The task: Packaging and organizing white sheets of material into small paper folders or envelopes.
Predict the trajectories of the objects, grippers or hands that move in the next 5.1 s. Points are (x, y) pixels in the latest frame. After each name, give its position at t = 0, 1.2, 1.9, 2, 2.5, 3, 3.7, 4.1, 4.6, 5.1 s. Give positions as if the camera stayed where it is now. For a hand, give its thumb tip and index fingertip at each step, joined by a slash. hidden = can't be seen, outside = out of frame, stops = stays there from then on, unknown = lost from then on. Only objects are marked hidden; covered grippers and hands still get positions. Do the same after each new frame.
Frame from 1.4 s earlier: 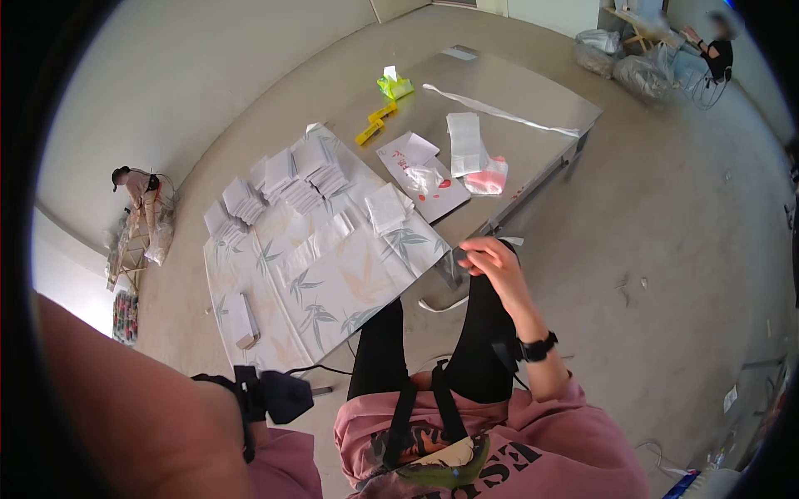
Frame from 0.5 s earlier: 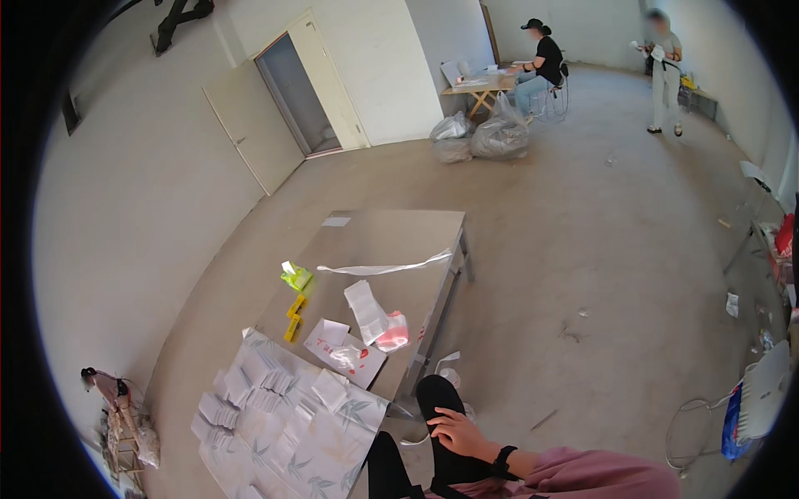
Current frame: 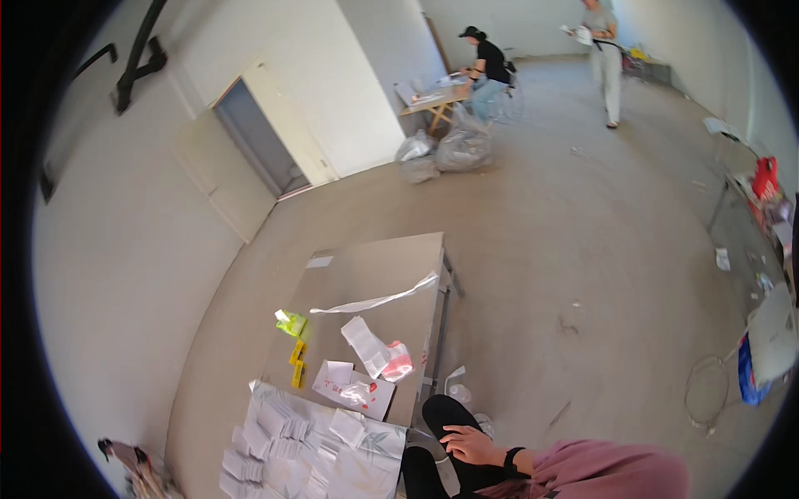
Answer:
left hand: (410, 495)/(410, 478) outside outside outside unknown
right hand: (452, 450)/(451, 450) (446, 454)/(447, 454) (452, 455)/(449, 454) (446, 452)/(442, 449) outside outside (369, 463)/(366, 467) (383, 458)/(383, 454) (389, 463)/(394, 458) (389, 462)/(392, 460)

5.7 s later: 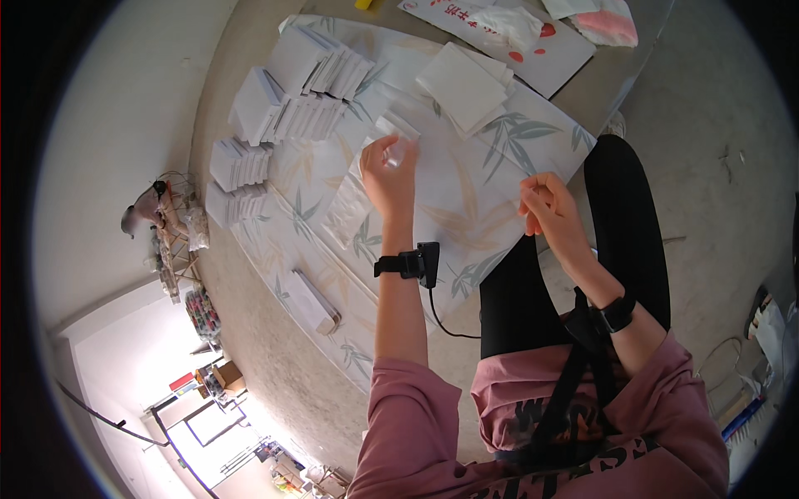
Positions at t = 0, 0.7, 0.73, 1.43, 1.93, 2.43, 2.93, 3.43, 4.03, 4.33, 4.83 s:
long translucent white sheet: (371, 178) (336, 199) (328, 212) (373, 292) (412, 250) (414, 247) (414, 251) (410, 248) (420, 246) (424, 246) (432, 241)
left hand: (405, 143)/(396, 142) (321, 228)/(326, 224) (310, 250)/(315, 245) (395, 268)/(402, 263) (454, 239)/(447, 232) (465, 238)/(452, 224) (462, 240)/(449, 223) (430, 248)/(420, 238) (473, 236)/(461, 217) (480, 235)/(467, 218) (479, 231)/(469, 219)
right hand: (525, 191)/(524, 191) (522, 198)/(518, 196) (522, 202)/(518, 199) (459, 243)/(458, 239) (474, 239)/(473, 220) (476, 238)/(474, 217) (479, 231)/(476, 214) (485, 224)/(482, 208) (485, 234)/(485, 207) (488, 234)/(489, 208) (495, 219)/(495, 195)

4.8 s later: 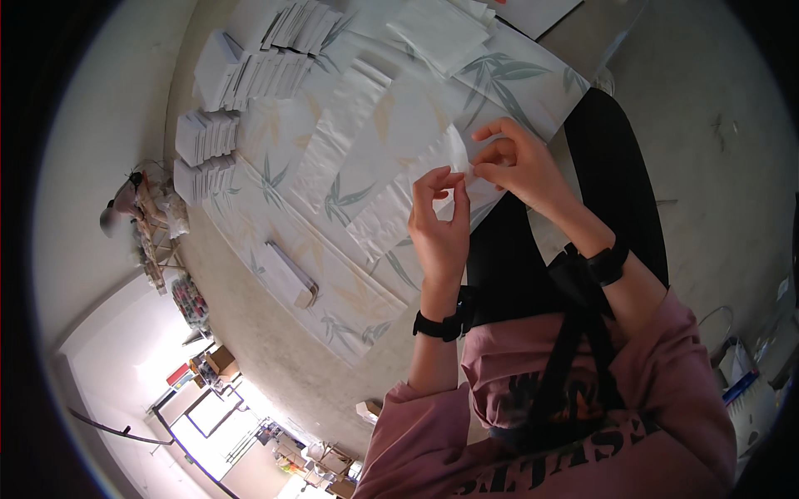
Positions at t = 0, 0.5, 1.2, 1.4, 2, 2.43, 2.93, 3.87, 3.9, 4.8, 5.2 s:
long translucent white sheet: (409, 197) (411, 193) (408, 194) (408, 195) (410, 196) (407, 195) (405, 197) (411, 166) (413, 166) (465, 157) (464, 154)
left hand: (462, 185)/(450, 171) (464, 176)/(447, 167) (460, 175)/(434, 161) (461, 172)/(436, 159) (458, 169)/(441, 152) (457, 168)/(437, 151) (445, 168)/(430, 152) (364, 210)/(350, 196) (359, 217)/(343, 205) (413, 222)/(377, 210) (399, 213)/(363, 213)
right hand: (480, 170)/(478, 145) (472, 170)/(472, 143) (473, 168)/(473, 145) (473, 167)/(473, 147) (474, 165)/(471, 144) (468, 166)/(475, 139) (481, 165)/(482, 138) (481, 164)/(482, 137) (482, 164)/(483, 136) (519, 117)/(536, 83) (522, 105)/(541, 72)

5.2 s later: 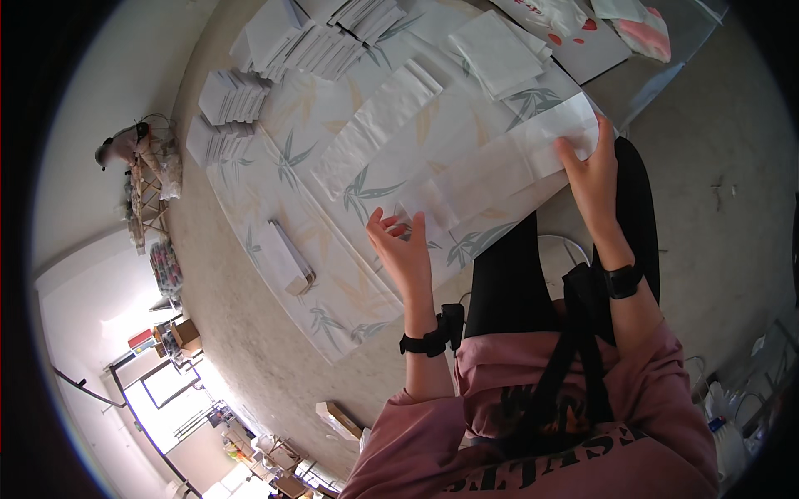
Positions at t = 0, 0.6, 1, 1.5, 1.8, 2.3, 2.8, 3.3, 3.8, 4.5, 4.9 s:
long translucent white sheet: (497, 172) (464, 197) (466, 198) (467, 195) (465, 196) (466, 197) (470, 197) (478, 191) (463, 204) stops
left hand: (419, 216)/(382, 209) (390, 241)/(360, 235) (397, 243)/(369, 237) (396, 242)/(369, 237) (394, 243)/(365, 236) (395, 244)/(367, 236) (410, 246)/(391, 245) (409, 242)/(401, 242) (363, 263)/(361, 258) (370, 262)/(363, 257) (368, 259)/(364, 259)
right hand: (560, 139)/(582, 114) (526, 170)/(543, 136) (529, 165)/(546, 130) (532, 161)/(550, 127) (533, 161)/(549, 125) (537, 161)/(552, 124) (504, 193)/(499, 161) unknown

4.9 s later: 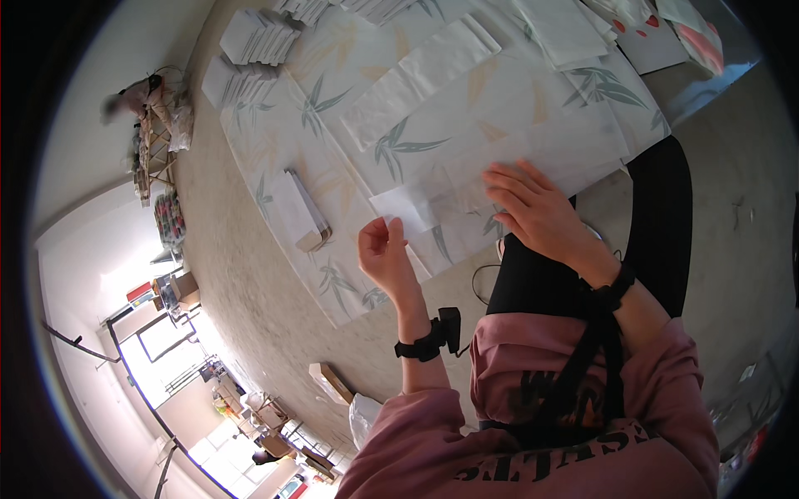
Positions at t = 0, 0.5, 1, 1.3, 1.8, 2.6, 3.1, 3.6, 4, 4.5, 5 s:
long translucent white sheet: (502, 171) (535, 150) (537, 151) (533, 153) (528, 159) (526, 159) (531, 161) stops
left hand: (393, 220)/(387, 218) (500, 172)/(486, 169) (511, 187)/(498, 178) (461, 195)/(451, 189) (458, 195)/(450, 189) (495, 227)/(445, 170) (509, 217)/(470, 158) (475, 214)/(444, 146) (473, 211)/(441, 144) (473, 208)/(442, 152) unknown
right hand: (501, 218)/(496, 195) (518, 184)/(517, 155) (526, 176)/(526, 161) (532, 173)/(528, 162) (533, 171)/(528, 158) (534, 172)/(528, 158) (535, 170)/(530, 152) (627, 146)/(639, 120) (600, 156)/(603, 133) (593, 165)/(597, 138) (633, 179)/(644, 162)

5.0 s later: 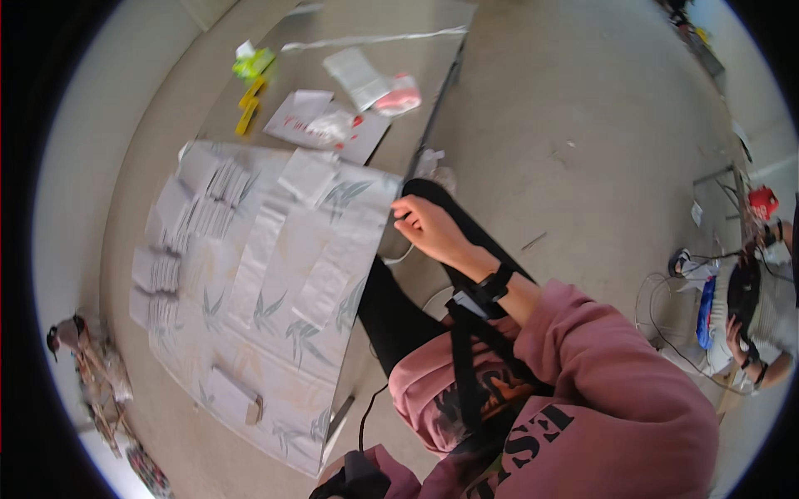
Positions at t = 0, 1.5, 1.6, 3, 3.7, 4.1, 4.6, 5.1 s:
long translucent white sheet: (256, 266) (256, 266) (256, 266) (252, 265) (247, 257) (282, 292) (257, 352) (307, 342)
right hand: (398, 225)/(397, 210) (425, 201)/(422, 194) (425, 201)/(421, 193) (308, 197)/(304, 190) (322, 260)/(317, 247) (289, 303)/(286, 257) (262, 347)/(244, 332) (312, 302)/(312, 295)

